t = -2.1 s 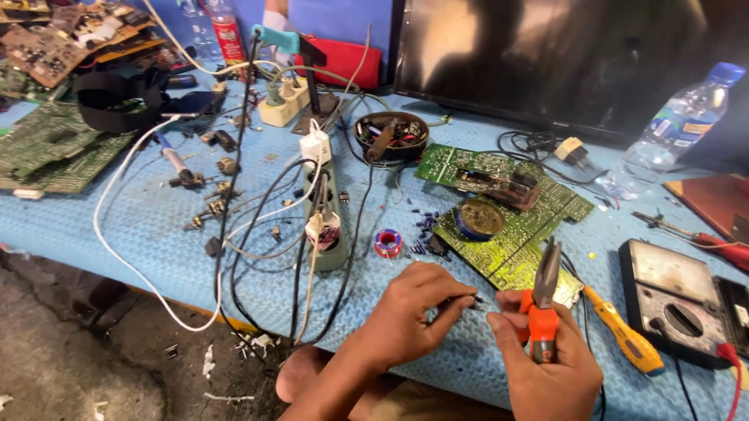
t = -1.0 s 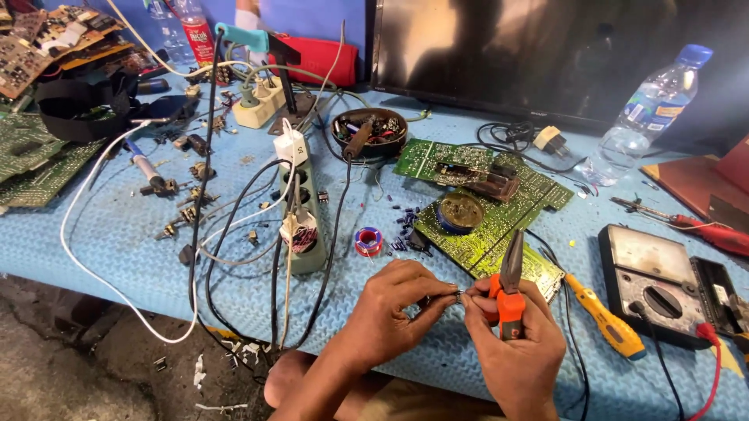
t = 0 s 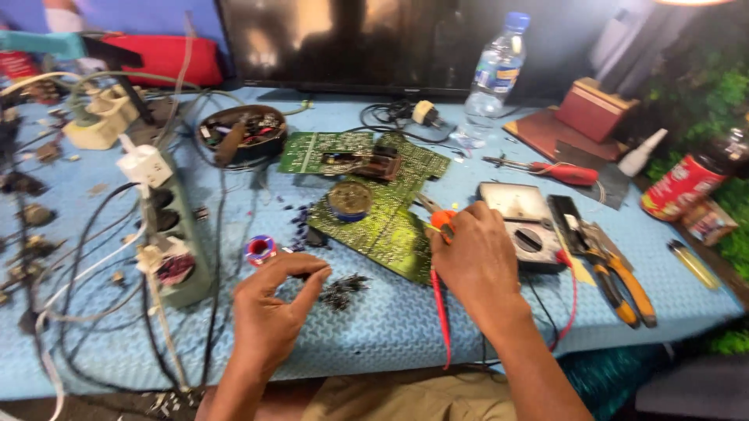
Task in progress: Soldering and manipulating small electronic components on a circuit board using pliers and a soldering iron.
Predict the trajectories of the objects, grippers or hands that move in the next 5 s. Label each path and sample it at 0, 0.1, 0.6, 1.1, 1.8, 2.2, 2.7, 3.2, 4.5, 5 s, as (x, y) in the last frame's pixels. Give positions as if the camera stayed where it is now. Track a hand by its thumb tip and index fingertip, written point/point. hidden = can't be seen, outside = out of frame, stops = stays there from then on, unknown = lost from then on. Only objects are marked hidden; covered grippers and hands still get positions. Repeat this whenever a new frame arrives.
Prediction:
wooden-handled soldering iron: (233, 138) (233, 138) (233, 138) (224, 145) (399, 85) (391, 216) (384, 216) (427, 298) (408, 321) (403, 320)
tiny black component with wire leads: (328, 268) (325, 269) (317, 271) (310, 277) (310, 271) (311, 269) (311, 267) (318, 269) (326, 267) (326, 266)
left hand: (324, 272)/(323, 268) (325, 271)/(322, 271) (318, 274)/(317, 271) (309, 285)/(307, 278) (309, 273)/(309, 271) (309, 272)/(307, 272) (309, 274)/(308, 267) (314, 273)/(310, 272) (321, 272)/(317, 272) (320, 272)/(317, 272)
right hand: (433, 230)/(451, 228) (426, 230)/(455, 230) (296, 188)/(303, 152) (228, 165)/(204, 145) (406, 114)/(420, 78) (390, 224)/(396, 210) (381, 235)/(387, 212) (436, 315)/(445, 294) (424, 349)/(428, 320) (416, 347)/(421, 323)

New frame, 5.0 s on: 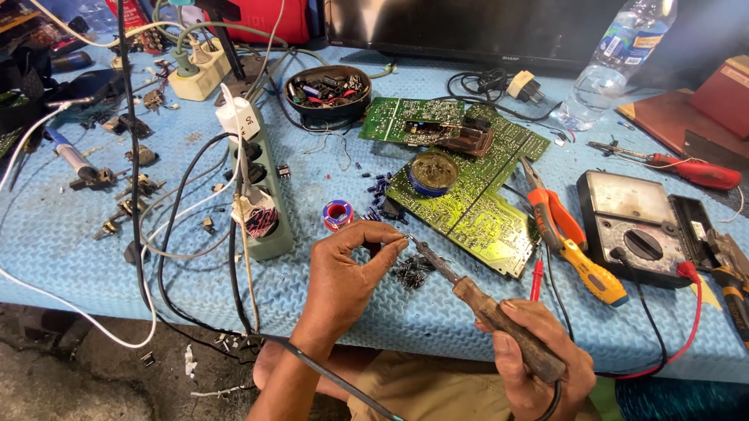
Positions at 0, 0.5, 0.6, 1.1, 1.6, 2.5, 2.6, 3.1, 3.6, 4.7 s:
wooden-handled soldering iron: (485, 306) (483, 304) (482, 304) (501, 279) (524, 225) (490, 277) (507, 262) (489, 290) (467, 303) (510, 253)
tiny black component with wire leads: (408, 237) (408, 237) (408, 237) (404, 233) (403, 226) stops
left hand: (402, 243)/(399, 242) (401, 243)/(400, 243) (401, 242)/(400, 243) (397, 236)/(396, 235) (396, 235)/(396, 233) (396, 236)/(396, 232) stops
right hand: (501, 338)/(508, 312) (500, 338)/(507, 312) (496, 338)/(505, 314) (505, 311)/(522, 288) (520, 257)/(542, 233) (492, 302)/(506, 284) (509, 294)/(529, 273) (498, 320)/(513, 295) (473, 326)/(486, 304) (510, 285)/(529, 265)

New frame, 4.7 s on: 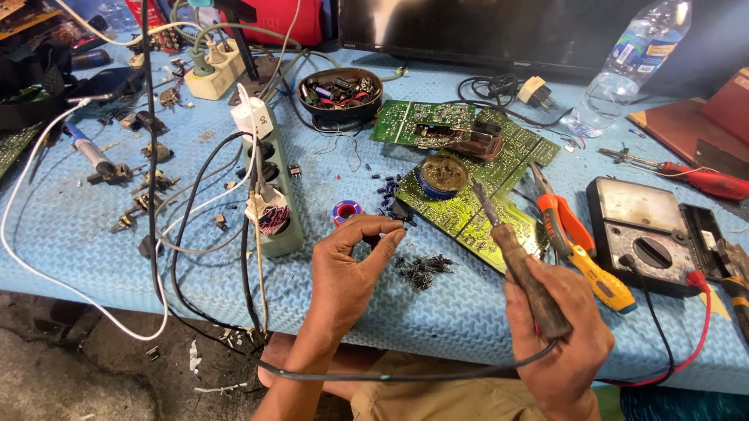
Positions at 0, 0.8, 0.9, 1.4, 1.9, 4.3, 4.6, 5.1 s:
wooden-handled soldering iron: (515, 257) (517, 268) (517, 268) (520, 263) (535, 255) (746, 288) (642, 265) (617, 261)
tiny black component with wire leads: (405, 228) (408, 235) (408, 234) (410, 237) (414, 242) (420, 236) (417, 237) (414, 239)
left hand: (399, 238)/(400, 230) (402, 240)/(405, 232) (402, 240)/(405, 233) (405, 242)/(404, 235) (407, 244)/(408, 238) (414, 239)/(417, 229) (413, 241)/(415, 231) (409, 241)/(414, 235)
right hand: (514, 290)/(534, 270) (513, 304)/(533, 289) (513, 303)/(533, 288) (510, 303)/(533, 285) (512, 300)/(532, 282) (701, 407)/(660, 346) (614, 306)/(643, 290) (599, 299)/(620, 284)

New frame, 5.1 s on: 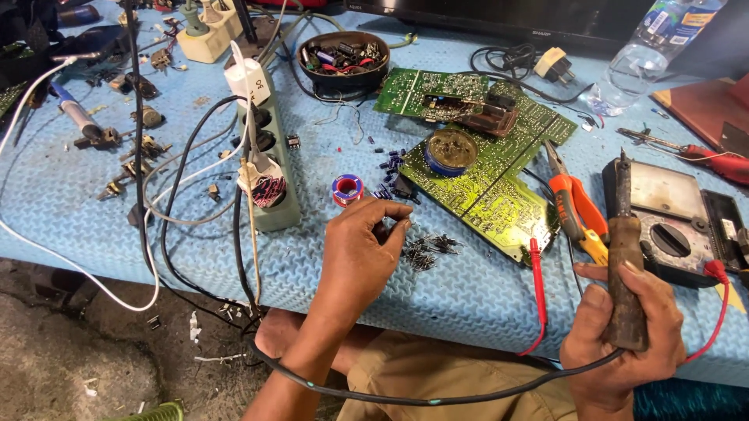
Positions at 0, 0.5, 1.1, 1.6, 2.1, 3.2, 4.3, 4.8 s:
wooden-handled soldering iron: (625, 249) (623, 250) (616, 250) (616, 248) (614, 248) (610, 248) (606, 253) (498, 289)
tiny black component with wire leads: (410, 219) (401, 202) hidden hidden hidden hidden hidden hidden
tiny black component with wire leads: hidden hidden hidden hidden (417, 251) (419, 250) (407, 216) (399, 218)
left hand: (405, 221)/(410, 214) (393, 209)/(399, 198) (407, 258)/(416, 241) (410, 258)/(417, 242) (411, 258)/(415, 246) (418, 257)/(415, 245) (406, 222)/(407, 214) (395, 224)/(393, 219)
right hand: (602, 288)/(626, 274) (598, 287)/(619, 271) (590, 286)/(611, 273) (596, 283)/(613, 271) (590, 285)/(609, 269) (588, 286)/(608, 271) (590, 299)/(617, 267) (497, 329)/(515, 299)

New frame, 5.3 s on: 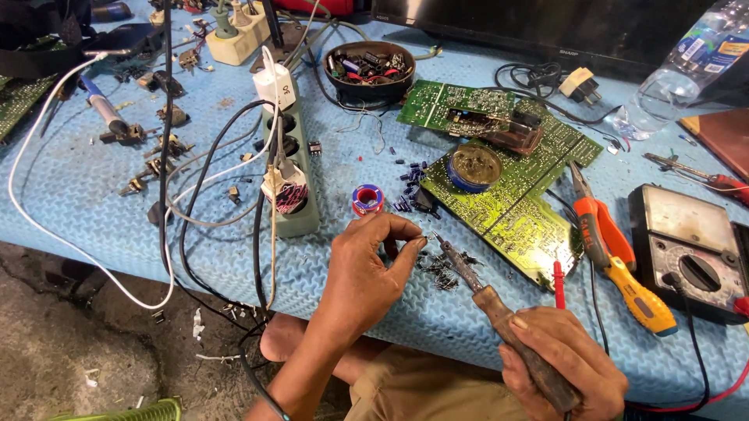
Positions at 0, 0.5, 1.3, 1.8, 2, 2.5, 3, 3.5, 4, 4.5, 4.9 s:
right hand: (506, 356)/(520, 329) (497, 354)/(510, 331) (496, 348)/(509, 326) (500, 356)/(515, 332) (498, 353)/(513, 330) (494, 353)/(503, 331) (502, 350)/(514, 328) (495, 353)/(504, 330) (510, 337)/(524, 318) (505, 350)/(517, 325) (497, 354)/(508, 330)

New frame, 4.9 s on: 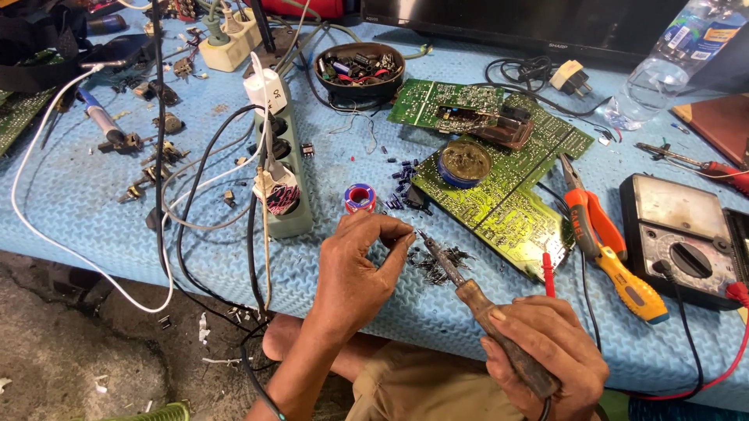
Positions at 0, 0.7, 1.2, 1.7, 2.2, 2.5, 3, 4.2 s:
wooden-handled soldering iron: (483, 309) (510, 298) (511, 298) stops
left hand: (411, 240)/(410, 231) (417, 242)/(414, 241) (418, 242)/(417, 241) (426, 264)/(431, 259) (444, 291)/(439, 284) (442, 289)/(442, 273) (450, 281)/(444, 274) (455, 279)/(449, 276)
right hand: (487, 347)/(498, 322) (509, 326)/(523, 307) (515, 329)/(526, 306) stops

